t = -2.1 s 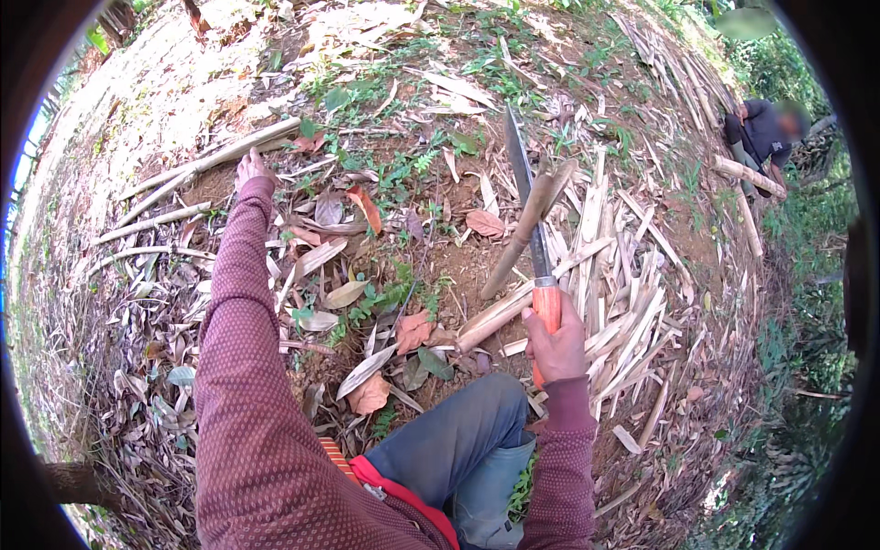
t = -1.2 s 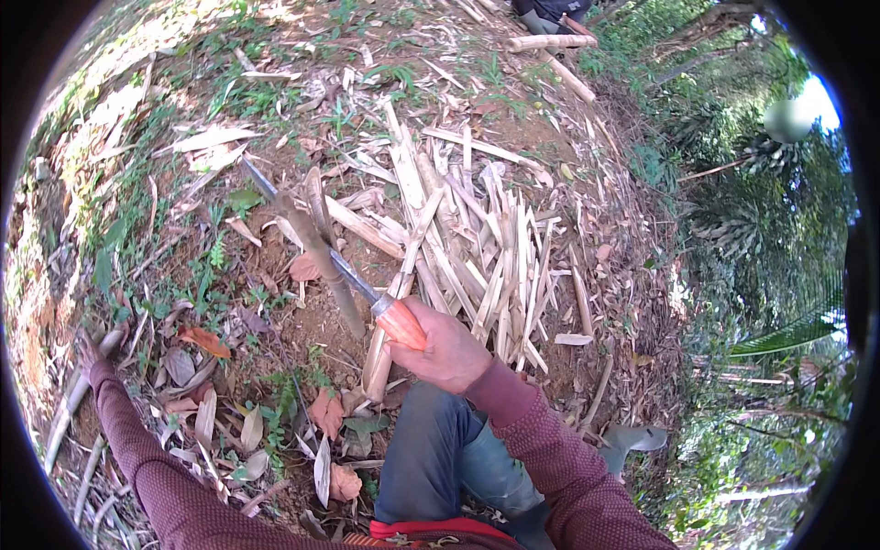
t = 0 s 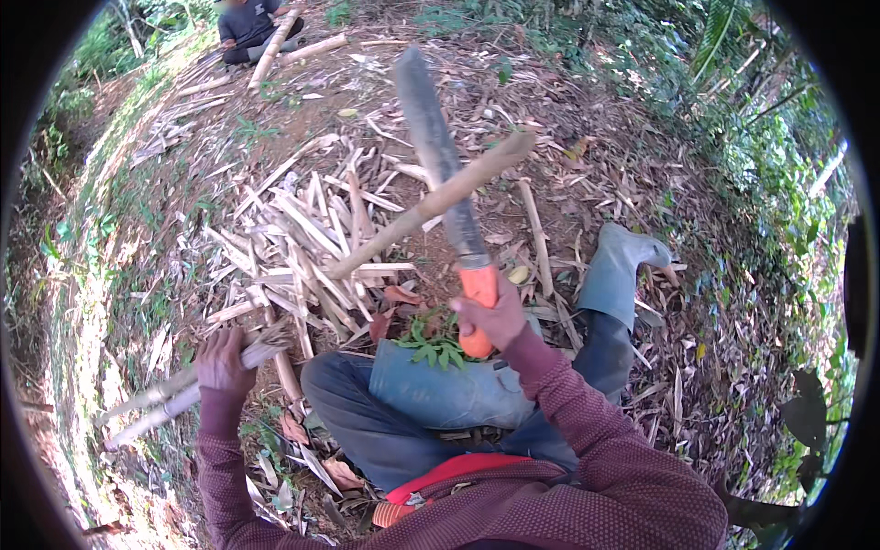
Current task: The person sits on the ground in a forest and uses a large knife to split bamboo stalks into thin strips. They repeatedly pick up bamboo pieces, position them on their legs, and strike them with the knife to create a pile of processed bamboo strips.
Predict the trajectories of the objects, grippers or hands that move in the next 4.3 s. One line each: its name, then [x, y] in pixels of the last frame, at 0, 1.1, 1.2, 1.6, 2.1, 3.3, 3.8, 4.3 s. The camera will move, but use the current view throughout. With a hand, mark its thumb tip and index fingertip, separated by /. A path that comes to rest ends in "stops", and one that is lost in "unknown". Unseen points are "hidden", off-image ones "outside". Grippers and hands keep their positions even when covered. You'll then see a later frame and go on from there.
machete with orange handle: [455, 213] [719, 109] [740, 103] [522, 182] [747, 112] [461, 242] [459, 209] [475, 198]
short brown bamboo piece: [437, 202] hidden hidden [512, 176] hidden [463, 226] [467, 204] [487, 195]
pair of long bamboo stalks: [186, 386] [407, 223] [414, 207] stops
short pale bamboo stick: [536, 236] [536, 236] [536, 236] [536, 236] [536, 236] [536, 236] [540, 223] [514, 144]
left hand: [253, 352]/[245, 344] [411, 309]/[434, 291] [404, 321]/[429, 301] [413, 325]/[437, 304] [415, 320]/[427, 305] [472, 290]/[462, 283] [460, 262]/[448, 251] [473, 246]/[459, 235]

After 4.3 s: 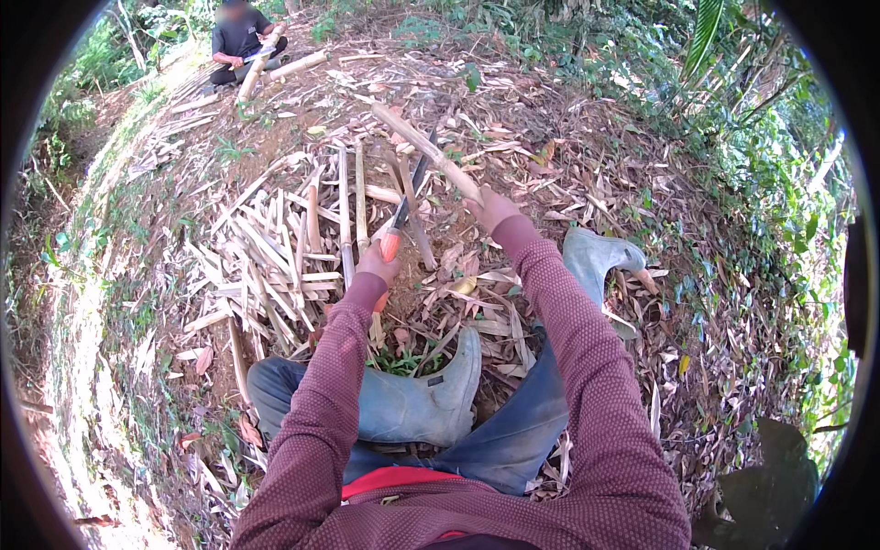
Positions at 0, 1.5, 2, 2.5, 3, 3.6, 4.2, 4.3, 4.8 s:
machete with orange handle: [401, 213] [412, 212] [421, 211] [411, 212] [440, 210] [404, 227] [479, 241] [465, 236] [462, 142]
short brown bamboo piece: [414, 209] [414, 213] [424, 209] [413, 211] [443, 206] [396, 204] [471, 218] [443, 230] [436, 124]
short pale bamboo stick: [433, 154] [538, 49] [684, 50] [670, 98] [488, 187] [461, 271] [477, 270] stops
left hand: [401, 263]/[389, 252] [398, 254]/[384, 240] [408, 258]/[394, 244] [395, 256]/[381, 247] [430, 253]/[415, 246] [417, 269]/[402, 267] [417, 318]/[409, 298] [308, 347]/[301, 338] [262, 386]/[242, 370]
right hand: [467, 200]/[483, 191] [522, 93]/[517, 111] [591, 78]/[568, 97] [593, 125]/[561, 134] [504, 238]/[522, 237] [485, 295]/[491, 272] [466, 283]/[475, 279] [459, 274]/[467, 273] [468, 219]/[474, 203]

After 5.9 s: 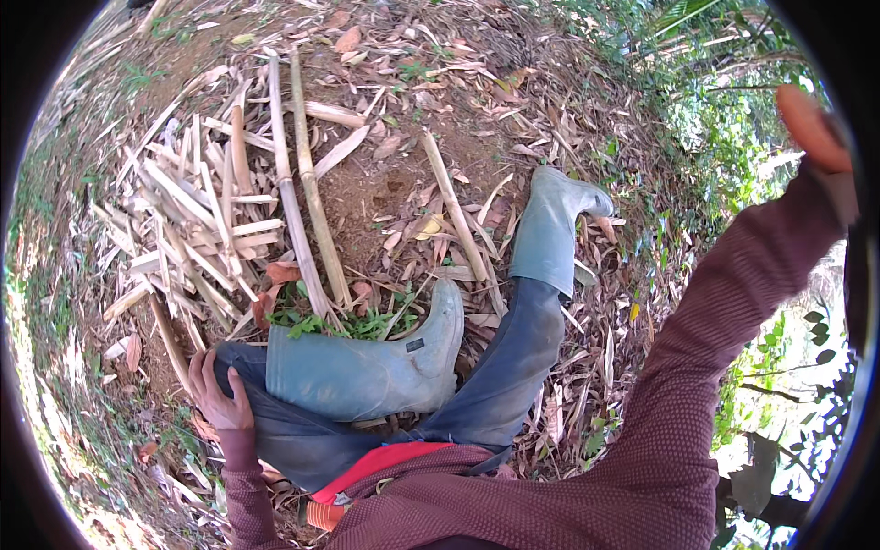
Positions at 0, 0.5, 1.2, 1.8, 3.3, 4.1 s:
machete with orange handle: [818, 135] [552, 86] [814, 327] [766, 322] [648, 274] [701, 262]
short brown bamboo piece: [470, 101] [531, 83] [711, 205] [782, 302] [640, 259] [699, 241]
left hand: [228, 372]/[211, 352] [225, 362]/[209, 346] [202, 320]/[198, 324] [206, 317]/[199, 320] [215, 321]/[208, 319] [218, 309]/[208, 306]

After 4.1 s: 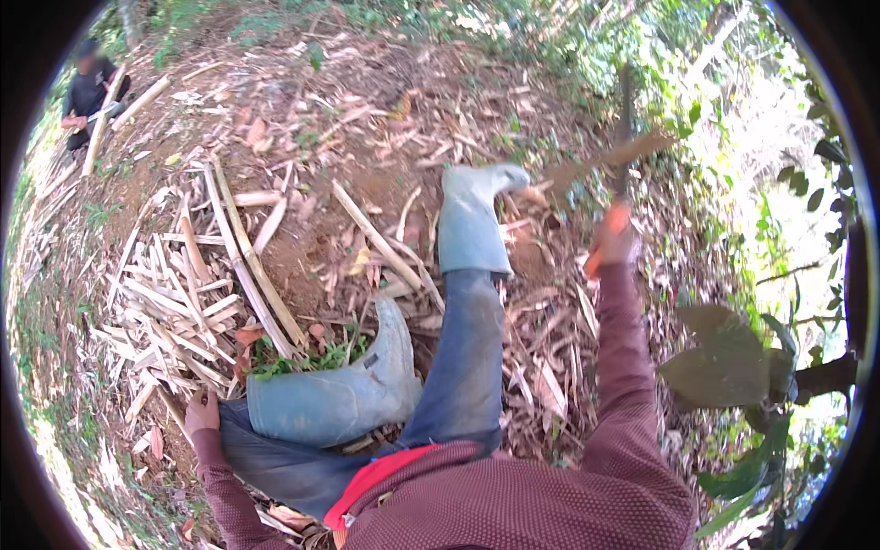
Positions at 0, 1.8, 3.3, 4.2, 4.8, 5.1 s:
machete with orange handle: [620, 179] [598, 274] [509, 281] [359, 277] [350, 299] [361, 299]
short brown bamboo piece: [608, 159] [587, 262] [485, 271] [291, 248] [285, 257] [289, 257]
thin split bamboo strip: hidden hidden hidden [335, 193] [286, 228] [304, 223]
left hand: [209, 387]/[202, 388] [205, 391]/[196, 392] [493, 298]/[479, 248] [265, 222]/[250, 198] [257, 223]/[247, 200] [267, 223]/[256, 202]
right hand: [600, 218]/[604, 227] [582, 288]/[586, 293] [509, 327]/[521, 323] [379, 318]/[385, 314] [381, 345]/[397, 328] [392, 342]/[405, 329]

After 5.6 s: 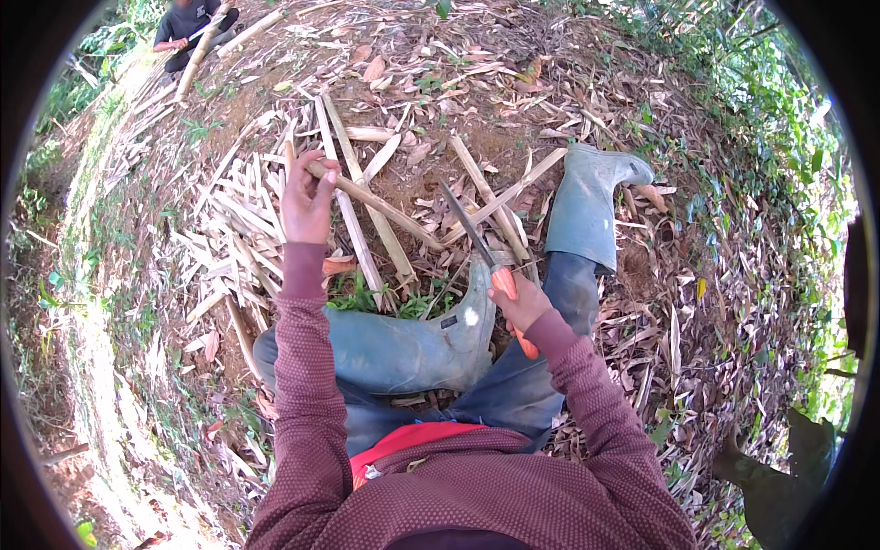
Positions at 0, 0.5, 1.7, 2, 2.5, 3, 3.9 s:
machete with orange handle: [483, 252] [472, 233] [389, 155] [372, 174] [415, 123] [425, 127] [414, 207]
short brown bamboo piece: [374, 202] [343, 146] [381, 168] [348, 169] [390, 141] [393, 115] [357, 195]
left hand: [333, 170]/[323, 151] [303, 110]/[289, 90] [375, 176]/[361, 152] [346, 150]/[342, 147] [317, 190]/[282, 166] [353, 290]/[335, 271] [345, 170]/[352, 183]
right hand: [492, 292]/[508, 292] [482, 275]/[489, 278] [413, 221]/[437, 199] [400, 223]/[423, 205] [430, 193]/[458, 181] [433, 181]/[450, 172] [436, 241]/[447, 232]

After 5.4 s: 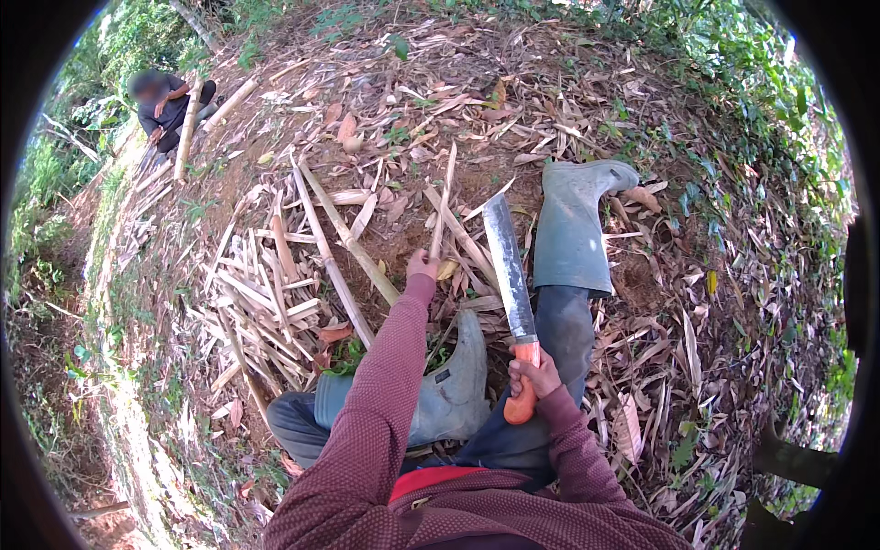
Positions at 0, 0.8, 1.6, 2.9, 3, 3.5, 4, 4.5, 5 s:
machete with orange handle: [518, 309] [553, 307] [521, 291] [449, 200] [433, 206] [410, 230] [436, 208] [487, 207] [556, 107]
short pale bamboo stick: [461, 236] [469, 243] [366, 225] [445, 210] [434, 214] [410, 231] [430, 205] [482, 183] outside
left hand: [433, 258]/[428, 254] [488, 284]/[498, 276] [353, 216]/[348, 198] [447, 236]/[430, 211] [448, 234]/[435, 217] [360, 307]/[345, 290] [310, 382]/[306, 376] stops
right hand: [511, 365]/[509, 350] [539, 362]/[534, 346] [519, 344]/[519, 333] [455, 257]/[477, 241] [462, 262]/[484, 242] [439, 266]/[458, 245] [453, 241]/[473, 229] [488, 228]/[497, 228] [522, 148]/[526, 137]

